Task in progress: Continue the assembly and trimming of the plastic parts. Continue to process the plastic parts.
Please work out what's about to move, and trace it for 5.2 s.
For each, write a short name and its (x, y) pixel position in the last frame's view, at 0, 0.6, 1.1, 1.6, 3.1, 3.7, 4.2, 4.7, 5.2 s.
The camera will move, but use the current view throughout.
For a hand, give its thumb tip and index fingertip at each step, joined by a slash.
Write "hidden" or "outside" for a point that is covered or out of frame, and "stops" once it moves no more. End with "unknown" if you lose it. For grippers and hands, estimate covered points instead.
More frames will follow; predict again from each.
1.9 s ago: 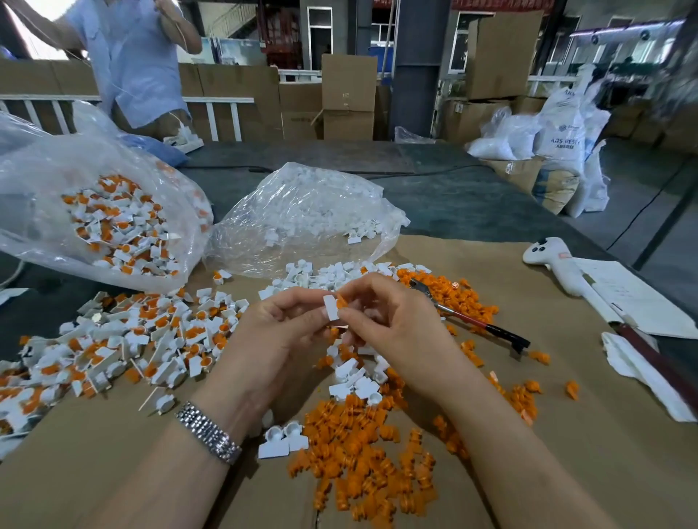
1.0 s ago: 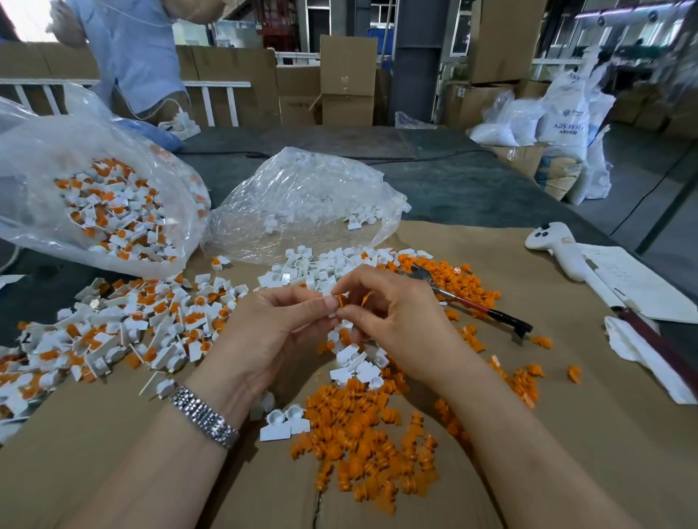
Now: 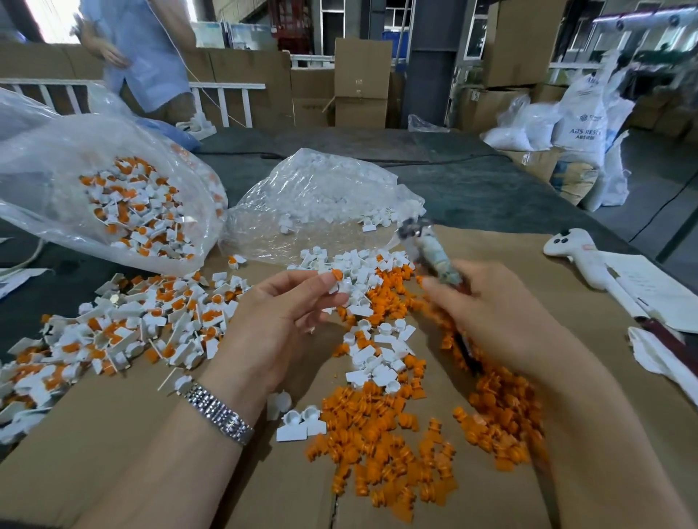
pliers with taped red and black handles: (447, 275) (384, 311) (379, 310) (445, 279) (472, 325) stops
white plastic part with orange insert: (335, 278) (334, 277) (328, 274) (265, 286) hidden hidden hidden hidden hidden
orange plastic plug: hidden hidden hidden hidden (386, 281) (362, 288) (356, 275) (358, 278) (352, 285)
left hand: (335, 279)/(331, 277) (338, 275)/(331, 275) (319, 266)/(324, 271) (274, 280)/(273, 271) (342, 304)/(350, 289) (347, 303)/(357, 282) (341, 292)/(348, 269) (350, 285)/(348, 268) (338, 286)/(350, 281)
right hand: (422, 281)/(430, 303) (352, 310)/(373, 336) (347, 297)/(367, 336) (415, 277)/(434, 277) (390, 280)/(381, 273) (369, 287)/(367, 286) (360, 277)/(366, 281) (360, 276)/(363, 285) (350, 299)/(350, 271)

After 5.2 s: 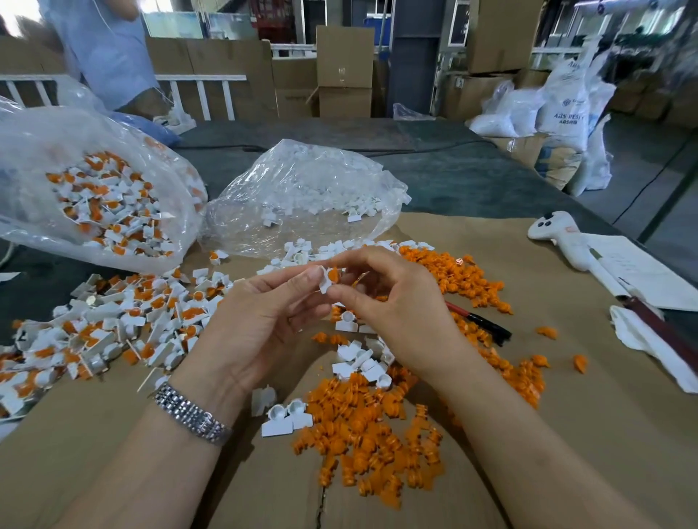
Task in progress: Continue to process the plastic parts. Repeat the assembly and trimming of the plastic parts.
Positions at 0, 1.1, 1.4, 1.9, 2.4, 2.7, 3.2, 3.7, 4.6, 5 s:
pliers with taped red and black handles: (456, 310) (456, 310) (420, 312) (411, 309) (377, 285) (359, 295) (345, 303) (400, 271) (412, 299) (435, 347)
white plastic tab piece: (325, 280) (327, 283) (323, 284) (318, 282) (299, 260) (300, 262) (302, 269) (234, 270) hidden hidden
orange plastic plug: (334, 275) (334, 283) (325, 279) (321, 278) (302, 255) (302, 258) (303, 265) hidden hidden hidden
white plastic tab piece: hidden hidden hidden hidden hidden hidden hidden hidden (345, 316) (345, 301)
left hand: (318, 277)/(331, 271) (329, 290)/(330, 283) (323, 280)/(320, 274) (320, 281)/(316, 274) (297, 258)/(290, 256) (302, 262)/(291, 262) (303, 266)/(296, 270) (236, 262)/(235, 260) (345, 310)/(345, 309) (362, 312)/(350, 295)
right hand: (332, 289)/(331, 260) (332, 293)/(330, 270) (408, 299)/(442, 294) (397, 322)/(432, 309) (358, 288)/(365, 319) (335, 297)/(352, 329) (324, 299)/(346, 327) (373, 265)/(398, 284) (377, 292)/(408, 274) (361, 286)/(363, 284)

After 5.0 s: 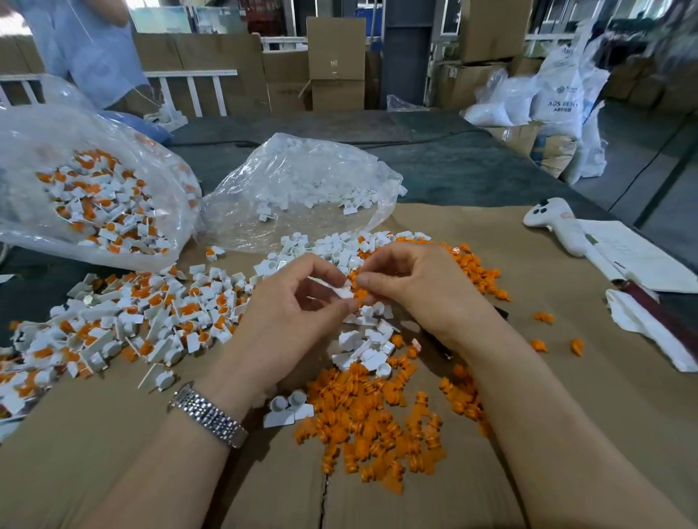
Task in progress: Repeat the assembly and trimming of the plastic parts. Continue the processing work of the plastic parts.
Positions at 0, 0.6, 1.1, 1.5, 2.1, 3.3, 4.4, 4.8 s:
white plastic tab piece: (342, 292) (339, 305) (326, 288) (338, 297) hidden (342, 275) (334, 272) (321, 278)
orange plastic plug: hidden hidden (396, 341) (391, 277) (366, 276) (350, 274) (343, 270) (324, 272)
left hand: (360, 302)/(348, 286) (338, 306)/(338, 306) (325, 288)/(331, 288) (338, 299)/(347, 290) (342, 291)/(342, 298) (338, 288)/(341, 273) (332, 273)/(329, 272) (324, 282)/(318, 276)
right hand: (359, 277)/(360, 274) (375, 274)/(372, 272) (390, 350)/(388, 336) (387, 286)/(385, 276) (368, 275)/(365, 272) (354, 273)/(354, 272) (346, 280)/(340, 261) (387, 270)/(404, 250)

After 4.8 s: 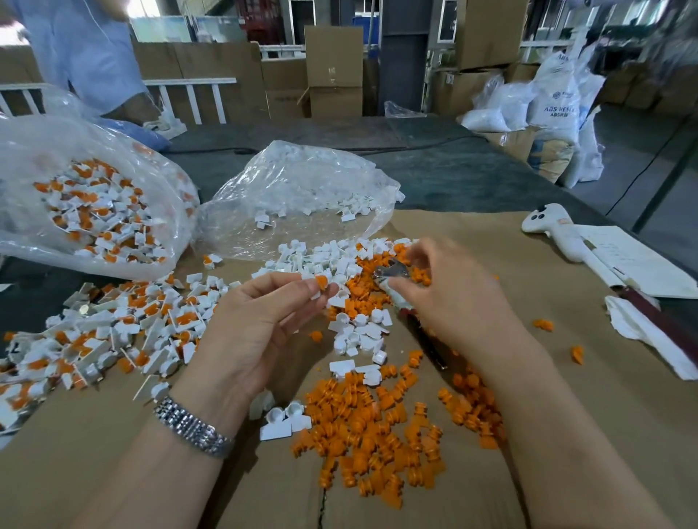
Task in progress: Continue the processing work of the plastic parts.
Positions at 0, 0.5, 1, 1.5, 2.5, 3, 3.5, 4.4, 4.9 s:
pliers with taped red and black handles: (414, 311) (416, 291) (376, 289) (358, 301) (407, 272) (412, 291) (488, 299) stops
white plastic tab piece: (318, 287) (312, 280) (295, 261) (297, 266) (293, 284) hidden hidden hidden hidden
orange plastic plug: (322, 281) (315, 276) (298, 257) (296, 260) (296, 276) hidden hidden hidden hidden
white plastic tab piece: hidden hidden hidden hidden hidden hidden hidden (356, 342) (347, 288)
orange plastic plug: hidden hidden hidden hidden hidden hidden (432, 325) (392, 298) (364, 278)
left hand: (322, 291)/(315, 285) (315, 282)/(309, 275) (295, 261)/(295, 258) (296, 262)/(289, 260) (283, 269)/(286, 271) (306, 296)/(313, 294) (338, 322)/(340, 310) (396, 349)/(375, 342) (350, 298)/(346, 287)
right hand: (385, 278)/(402, 258) (403, 299)/(433, 307) (357, 297)/(382, 319) (339, 310)/(361, 326) (385, 278)/(403, 261) (389, 291)/(412, 275) (430, 319)/(412, 319) (378, 300)/(382, 301) (371, 278)/(368, 277)

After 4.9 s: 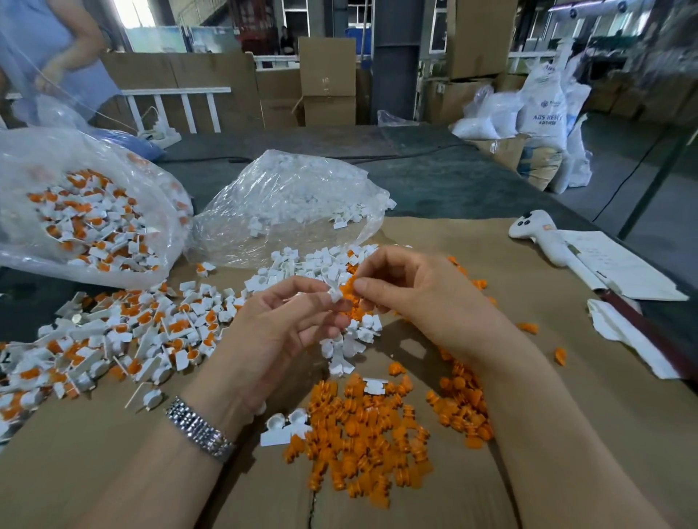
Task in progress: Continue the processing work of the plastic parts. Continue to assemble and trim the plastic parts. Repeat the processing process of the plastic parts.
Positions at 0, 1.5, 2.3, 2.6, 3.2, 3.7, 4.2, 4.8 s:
pliers with taped red and black handles: (469, 303) (469, 303) (469, 303) (469, 303) (469, 303) (469, 303) (410, 299) (407, 290)
white plastic tab piece: (335, 294) (324, 287) (322, 288) (320, 285) (321, 288) (323, 290) (311, 295) (299, 283)
orange plastic plug: (352, 285) (334, 282) (334, 285) (332, 283) (332, 283) (333, 290) (317, 289) (303, 278)
left hand: (338, 303)/(334, 293) (322, 302)/(324, 287) (322, 300)/(321, 283) (319, 300)/(320, 283) (320, 301)/(319, 283) (318, 290)/(323, 294) (312, 285)/(312, 281) (299, 277)/(302, 276)
right hand: (359, 284)/(356, 283) (337, 293)/(327, 270) (331, 302)/(332, 278) (337, 291)/(329, 269) (334, 293)/(330, 268) (331, 299)/(328, 275) (396, 302)/(420, 287) (400, 299)/(415, 281)

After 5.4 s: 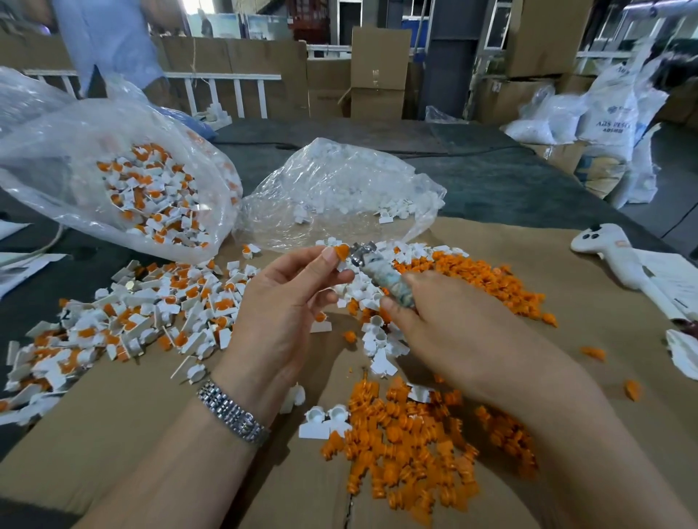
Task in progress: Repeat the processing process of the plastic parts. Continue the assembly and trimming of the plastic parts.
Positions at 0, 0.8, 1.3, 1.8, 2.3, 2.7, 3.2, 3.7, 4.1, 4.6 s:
pliers with taped red and black handles: (399, 291) (392, 295) (409, 296) (450, 304) (446, 311) stops
white plastic tab piece: (338, 257) (350, 264) (348, 263) (332, 285) (295, 294) hidden hidden hidden hidden hidden
orange plastic plug: (342, 252) (349, 258) (352, 256) (336, 280) hidden hidden hidden hidden hidden hidden
white plastic tab piece: (382, 365) (382, 365) (382, 365) (382, 365) (382, 365) (382, 365) (388, 308) (385, 305) (371, 290) (372, 288)
orange plastic plug: (443, 377) (443, 377) (443, 377) (443, 377) (441, 378) (431, 346) (403, 295) (394, 309) (383, 292) (386, 287)
left hand: (334, 253)/(336, 250) (346, 261)/(346, 261) (337, 254)/(344, 256) (327, 269)/(329, 273) (313, 294)/(322, 286) (386, 364)/(394, 355) (383, 321)/(382, 307) (383, 320)/(381, 304) (380, 314)/(370, 283) (382, 298)/(374, 275)
right hand: (377, 292)/(398, 310) (363, 292)/(378, 292) (373, 290)/(392, 324) (417, 309)/(453, 294) (444, 374)/(429, 364) (426, 353)/(419, 343) (412, 297)/(406, 288) (401, 306)/(395, 302) (389, 310)/(380, 282) (386, 301)/(382, 274)

